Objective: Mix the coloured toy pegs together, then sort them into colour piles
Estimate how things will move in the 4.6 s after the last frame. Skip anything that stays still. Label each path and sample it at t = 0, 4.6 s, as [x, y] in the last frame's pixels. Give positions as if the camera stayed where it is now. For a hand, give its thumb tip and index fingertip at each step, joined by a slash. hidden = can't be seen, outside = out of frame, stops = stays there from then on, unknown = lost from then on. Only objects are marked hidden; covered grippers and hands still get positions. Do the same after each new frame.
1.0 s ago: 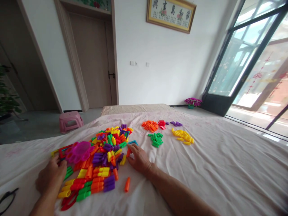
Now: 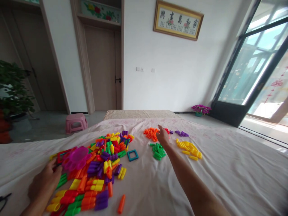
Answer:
right hand: [158, 134]/[157, 126] [166, 131]/[166, 128]

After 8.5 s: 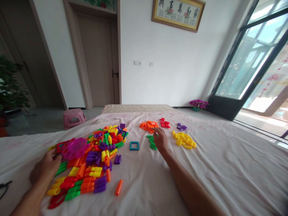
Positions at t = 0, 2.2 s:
right hand: [156, 133]/[151, 130] [134, 143]/[130, 141]

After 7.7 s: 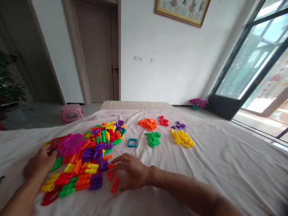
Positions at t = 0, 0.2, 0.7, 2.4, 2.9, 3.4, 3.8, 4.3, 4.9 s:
long orange peg: [115, 185] [114, 177] hidden hidden hidden hidden hidden hidden hidden
short orange peg: hidden hidden [121, 152] [121, 152] [121, 152] [121, 153] [137, 127] hidden hidden
right hand: [116, 191]/[110, 173] [109, 188]/[106, 177] [127, 146]/[121, 142] [146, 126]/[143, 122] [125, 146]/[122, 142] [121, 155]/[122, 152] [139, 130]/[139, 127] [130, 140]/[125, 133] [126, 140]/[122, 132]

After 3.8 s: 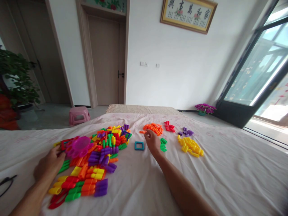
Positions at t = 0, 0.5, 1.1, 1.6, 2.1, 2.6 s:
teal square frame tile: [140, 146] [140, 146] [140, 146] [140, 146] [136, 147] [135, 150]
blue pentagon frame tile: [129, 137] [129, 137] [129, 137] [141, 139] [139, 144] [136, 148]
right hand: [145, 136]/[145, 132] [135, 146]/[130, 138] [132, 145]/[127, 137] [145, 137]/[143, 135] [137, 150]/[135, 138] [133, 156]/[133, 143]

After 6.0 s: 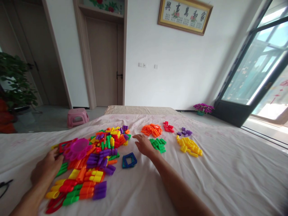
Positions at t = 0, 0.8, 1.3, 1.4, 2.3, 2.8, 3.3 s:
green peg: [129, 137] [129, 140] [157, 136] [159, 139] hidden hidden hidden
left hand: [63, 151]/[58, 150] [61, 152]/[58, 150] [62, 153]/[58, 150] [62, 154]/[59, 150] [67, 152]/[65, 146] stops
right hand: [137, 143]/[132, 137] [130, 141]/[129, 137] [157, 138]/[157, 134] [159, 140]/[159, 136] [143, 151]/[139, 152] stops

